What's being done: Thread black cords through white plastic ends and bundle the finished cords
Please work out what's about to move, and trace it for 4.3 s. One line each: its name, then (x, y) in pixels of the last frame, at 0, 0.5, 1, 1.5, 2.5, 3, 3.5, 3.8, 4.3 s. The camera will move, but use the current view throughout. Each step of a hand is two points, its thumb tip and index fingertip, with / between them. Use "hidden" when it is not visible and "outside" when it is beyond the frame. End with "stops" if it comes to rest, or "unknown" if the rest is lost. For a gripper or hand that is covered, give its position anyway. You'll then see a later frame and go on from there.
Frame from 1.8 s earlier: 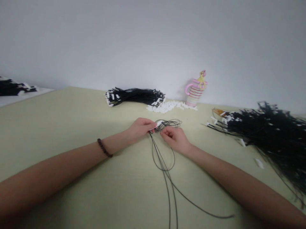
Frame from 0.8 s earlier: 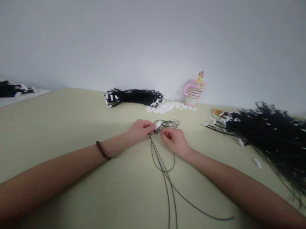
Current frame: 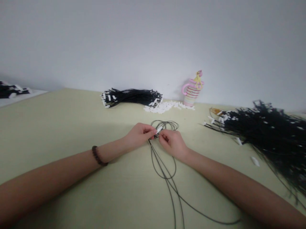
black cord bundle with white plastic connector: (159, 132) (157, 129) (153, 124) (160, 136) (159, 132) (159, 133) (159, 133) (158, 132) (158, 130)
left hand: (157, 132)/(157, 137) (155, 126)/(154, 131) (147, 118)/(147, 122) (158, 132)/(155, 139) (157, 131)/(155, 136) (157, 131)/(155, 137) (157, 131)/(155, 137) (158, 128)/(155, 135) (156, 128)/(154, 134)
right hand: (161, 137)/(162, 142) (161, 135)/(163, 139) (162, 128)/(160, 130) (169, 121)/(165, 119) (152, 147)/(154, 150) (154, 143)/(155, 150) (149, 148)/(154, 155) (166, 138)/(171, 150) (245, 76)/(232, 81)

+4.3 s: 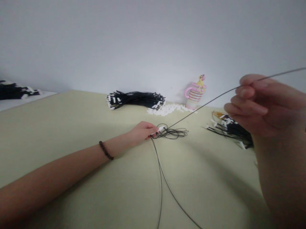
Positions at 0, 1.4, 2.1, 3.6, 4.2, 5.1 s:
black cord bundle with white plastic connector: (162, 132) (161, 131) (161, 131) (162, 133) (154, 117) (163, 138)
left hand: (160, 129)/(158, 136) (159, 129)/(159, 133) (159, 128)/(159, 133) (161, 133)/(159, 138) (152, 112)/(150, 116) (161, 136)/(157, 142)
right hand: (247, 81)/(235, 86) (164, 138)/(166, 142) (164, 139)/(165, 143) (164, 139)/(164, 143) (160, 138)/(159, 137) (171, 126)/(167, 122)

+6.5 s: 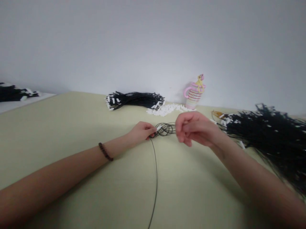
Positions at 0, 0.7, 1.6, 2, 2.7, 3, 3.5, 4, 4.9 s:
black cord bundle with white plastic connector: (160, 131) (158, 129) (158, 129) (158, 129) (160, 130) (160, 130) (161, 132) (161, 130) (163, 146)
left hand: (159, 129)/(156, 135) (156, 127)/(155, 132) (156, 126)/(155, 132) (156, 126)/(155, 132) (157, 128)/(155, 134) (158, 129)/(155, 136) (160, 131)/(158, 138) (159, 129)/(158, 135) (158, 144)/(156, 148)
right hand: (183, 130)/(178, 131) (168, 127)/(169, 131) (163, 138)/(163, 141) (163, 137)/(163, 141) (163, 139)/(165, 145) (163, 139)/(165, 145) (162, 138)/(164, 143) (163, 136)/(162, 140) (168, 131)/(164, 127)

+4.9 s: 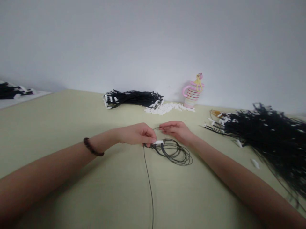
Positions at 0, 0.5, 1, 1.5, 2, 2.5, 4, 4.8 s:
black cord bundle with white plastic connector: (161, 146) (158, 133) (156, 130) (156, 128) (156, 128) (158, 129) (156, 126) (158, 127)
left hand: (156, 143)/(154, 147) (155, 132)/(152, 137) (154, 127)/(152, 133) (154, 127)/(153, 131) (154, 126)/(153, 131) (156, 128)/(155, 133) (154, 124)/(153, 129) (156, 127)/(156, 131)

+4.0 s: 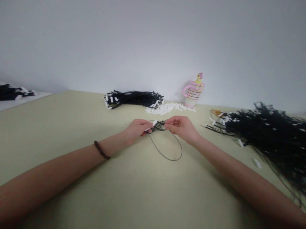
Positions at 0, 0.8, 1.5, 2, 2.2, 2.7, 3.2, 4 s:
black cord bundle with white plastic connector: (157, 126) (159, 127) (160, 129) (160, 129) (160, 130) (157, 124) (161, 156) (157, 135)
left hand: (154, 124)/(153, 129) (156, 127)/(156, 131) (158, 129)/(157, 133) (158, 129)/(157, 133) (158, 130)/(158, 134) (154, 121)/(153, 126) (149, 141)/(150, 145) (148, 142)/(146, 146)
right hand: (164, 126)/(165, 124) (160, 134)/(159, 137) (161, 134)/(160, 136) (161, 134)/(160, 136) (161, 135)/(160, 136) (159, 134)/(159, 137) (164, 133)/(162, 131) (151, 150)/(154, 147)

